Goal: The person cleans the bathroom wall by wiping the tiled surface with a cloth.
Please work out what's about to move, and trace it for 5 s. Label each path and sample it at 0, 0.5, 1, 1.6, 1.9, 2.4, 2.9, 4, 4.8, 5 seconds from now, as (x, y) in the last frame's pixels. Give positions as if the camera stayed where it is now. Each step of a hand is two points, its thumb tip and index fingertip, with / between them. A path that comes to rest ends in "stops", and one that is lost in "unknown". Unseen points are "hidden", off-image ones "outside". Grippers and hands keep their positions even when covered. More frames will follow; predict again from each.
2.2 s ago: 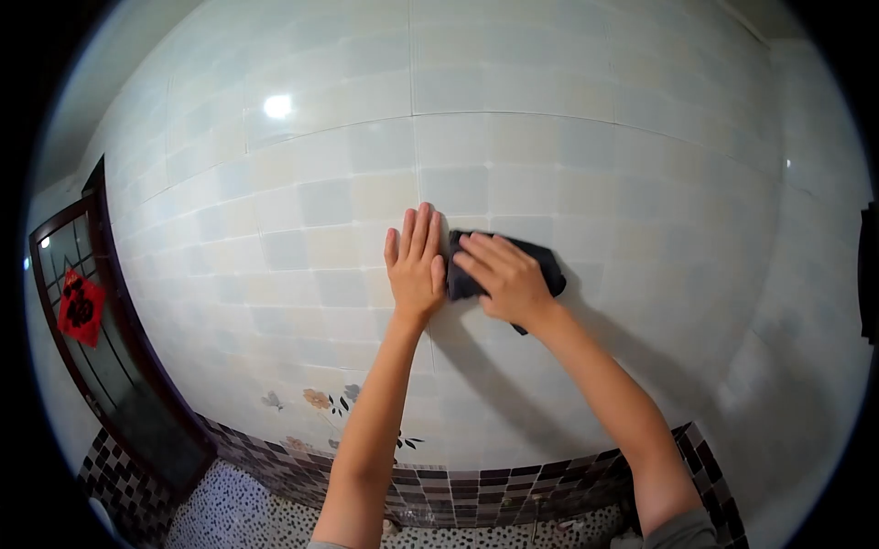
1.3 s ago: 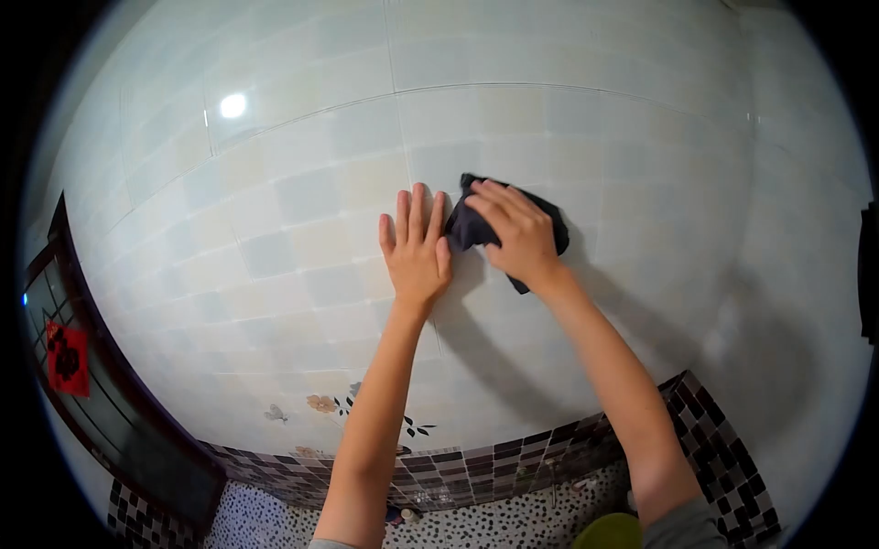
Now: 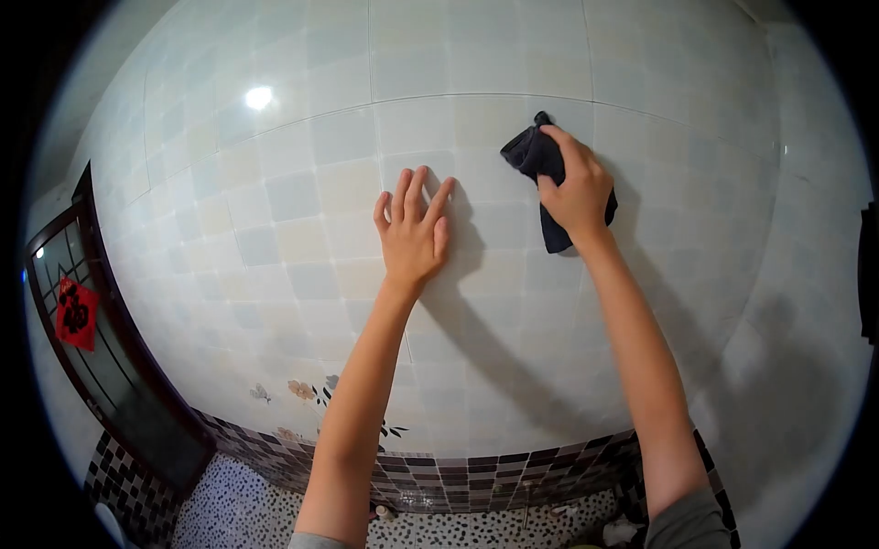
dark gray cleaning cloth: (556, 178) (552, 204) (552, 219) (532, 239) (556, 212) (545, 251) (581, 179) (482, 173) (461, 195) (468, 259)
left hand: (439, 217)/(447, 180) (437, 215)/(447, 180) (437, 217)/(452, 186) (450, 222)/(461, 181) (450, 222)/(460, 184) (446, 222)/(458, 183) (447, 222)/(460, 184) (416, 227)/(419, 192) (386, 237)/(393, 200) (387, 234)/(391, 193)
right hand: (549, 169)/(546, 130) (543, 201)/(530, 167) (539, 204)/(537, 169) (530, 239)/(514, 207) (554, 203)/(555, 164) (544, 248)/(531, 215) (579, 166)/(587, 128) (464, 167)/(451, 125) (446, 195)/(429, 160) (456, 267)/(429, 240)

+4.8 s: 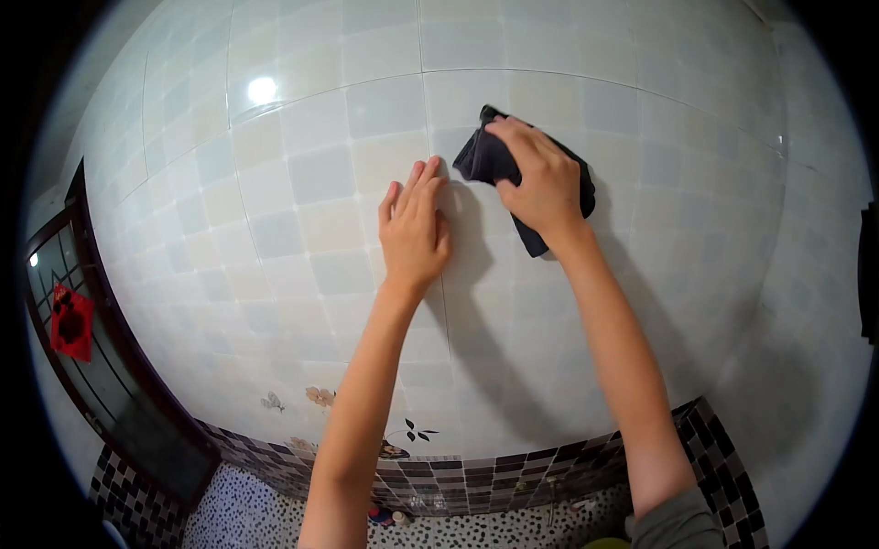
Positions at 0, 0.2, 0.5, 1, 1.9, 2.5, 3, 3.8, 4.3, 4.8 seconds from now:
dark gray cleaning cloth: (525, 172) (528, 241) (533, 263) (508, 219) (502, 194) (469, 134) (483, 226) (485, 299) (509, 177) (515, 288)
left hand: (433, 219)/(443, 178) (433, 216)/(440, 171) (438, 210)/(435, 163) (434, 224)/(431, 172) (512, 235)/(542, 167) (469, 138)/(507, 89) (499, 229)/(519, 221) (508, 311)/(518, 305) (533, 173)/(553, 163) (536, 304)/(548, 295)
right hand: (506, 172)/(491, 132) (511, 252)/(488, 221) (519, 264)/(495, 239) (489, 228)/(469, 185) (536, 221)/(532, 188) (587, 209)/(591, 167) (586, 209)/(589, 167) (588, 219)/(591, 177) (604, 225)/(604, 187) (612, 226)/(604, 192)

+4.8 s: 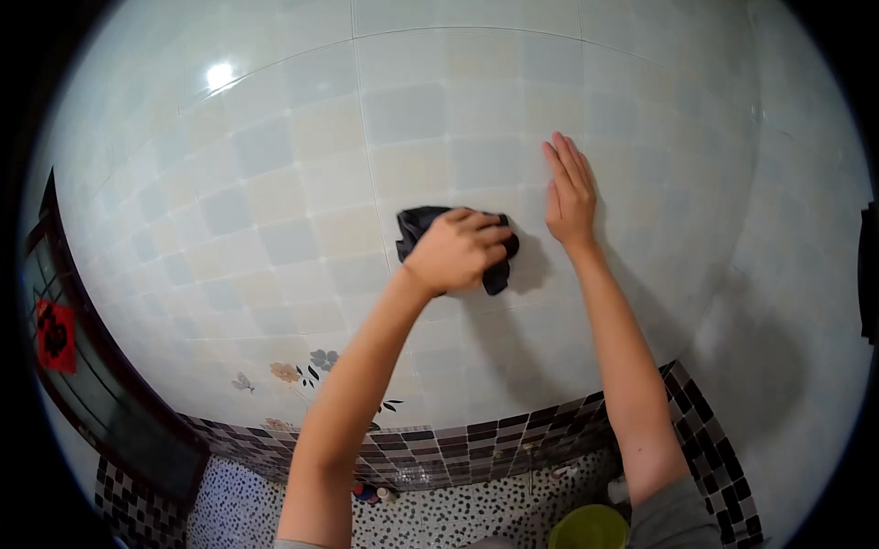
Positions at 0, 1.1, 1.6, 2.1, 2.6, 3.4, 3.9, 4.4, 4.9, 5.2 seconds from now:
dark gray cleaning cloth: (457, 246) (464, 277) (394, 214) (420, 302) (413, 283) (420, 266) (427, 329) (478, 273) (448, 312) (419, 186)
left hand: (480, 262)/(493, 252) (487, 296)/(501, 289) (399, 220)/(426, 195) (432, 317)/(454, 303) (427, 291)/(450, 279) (430, 278)/(458, 261) (443, 343)/(461, 327) (507, 289)/(515, 276) (472, 326)/(482, 316) (413, 190)/(443, 158)
right hand: (557, 179)/(547, 144) (572, 180)/(562, 146) (571, 182)/(561, 145) (554, 188)/(552, 153) (555, 191)/(553, 156) (557, 193)/(549, 158) stops

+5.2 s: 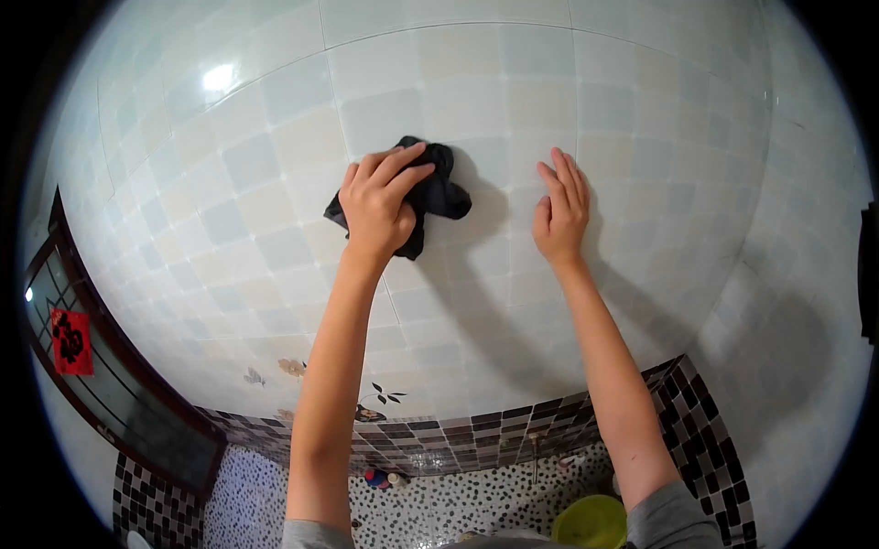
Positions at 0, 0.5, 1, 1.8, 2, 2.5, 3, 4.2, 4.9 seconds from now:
dark gray cleaning cloth: (401, 196) (481, 246) (480, 290) (473, 307) (471, 301) (375, 188) (435, 281) (550, 207) (535, 210)
left hand: (395, 200)/(424, 166) (500, 259)/(524, 241) (498, 302)/(518, 288) (447, 323)/(449, 293) (378, 272)/(382, 246) (313, 239)/(304, 205) (369, 249)/(378, 218) (424, 242)/(436, 205) (423, 244)/(436, 205)
right hand: (550, 196)/(541, 164) (555, 199)/(544, 166) (553, 195)/(541, 165) (478, 317)/(446, 295) (485, 307)/(461, 286) (370, 204)/(344, 176) (432, 287)/(409, 275) (568, 216)/(557, 178) (545, 226)/(536, 187)

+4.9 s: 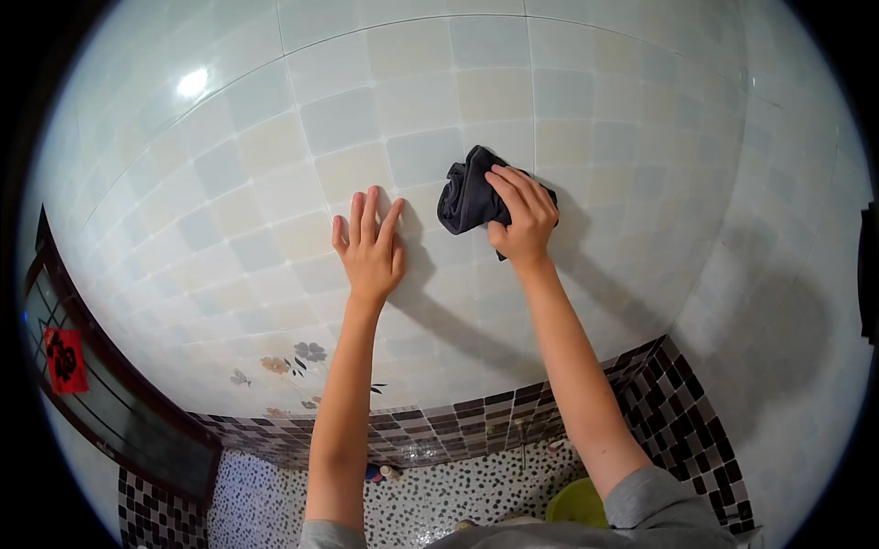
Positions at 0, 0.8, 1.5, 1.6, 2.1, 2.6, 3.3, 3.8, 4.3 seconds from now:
dark gray cleaning cloth: (492, 198) (499, 209) (499, 211) (499, 210) (497, 210) (518, 155) (548, 141) (471, 124) (550, 151)
left hand: (386, 237)/(396, 198) (578, 470)/(619, 423) (556, 461)/(562, 452) (570, 471)/(568, 462) (431, 267)/(439, 228) (426, 199)/(426, 154) (424, 201)/(410, 155) (426, 201)/(414, 159) (446, 156)/(463, 108)
right hand: (503, 213)/(491, 175) (513, 224)/(497, 188) (512, 222)/(496, 190) (513, 222)/(496, 189) (510, 224)/(497, 189) (533, 165)/(527, 127) (565, 151)/(561, 114) (481, 139)/(467, 96) (564, 164)/(561, 124)

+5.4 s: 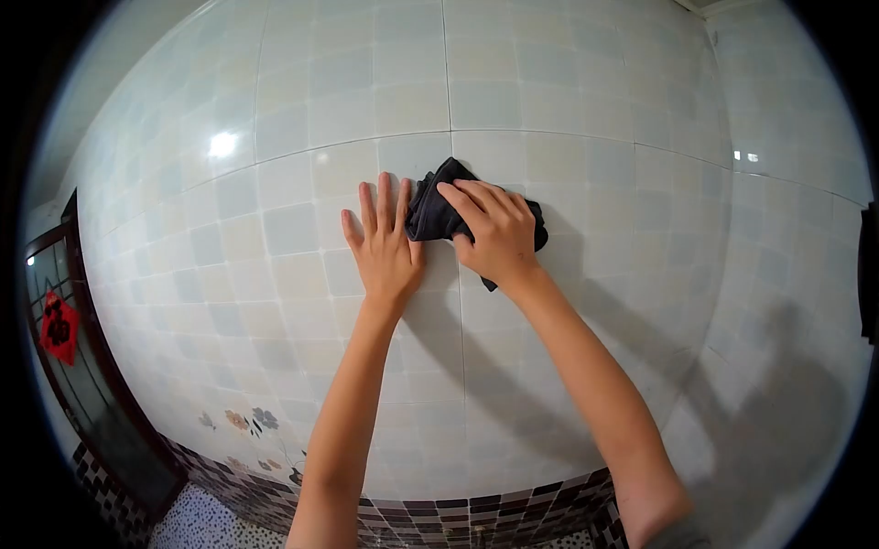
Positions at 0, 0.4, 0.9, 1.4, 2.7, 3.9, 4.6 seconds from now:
dark gray cleaning cloth: (471, 214) (485, 225) (533, 215) (488, 161) (475, 256) (480, 261) (542, 134)
left hand: (415, 227)/(402, 179) (409, 214)/(401, 169) (394, 211)/(391, 169) (395, 213)/(376, 169) (382, 221)/(383, 183) (452, 307)/(491, 289) (370, 185)/(360, 149)
right hand: (463, 223)/(444, 187) (480, 236)/(453, 204) (540, 220)/(520, 183) (483, 154)/(478, 114) (471, 268)/(451, 250) (471, 273)/(450, 256) (542, 131)/(525, 96)

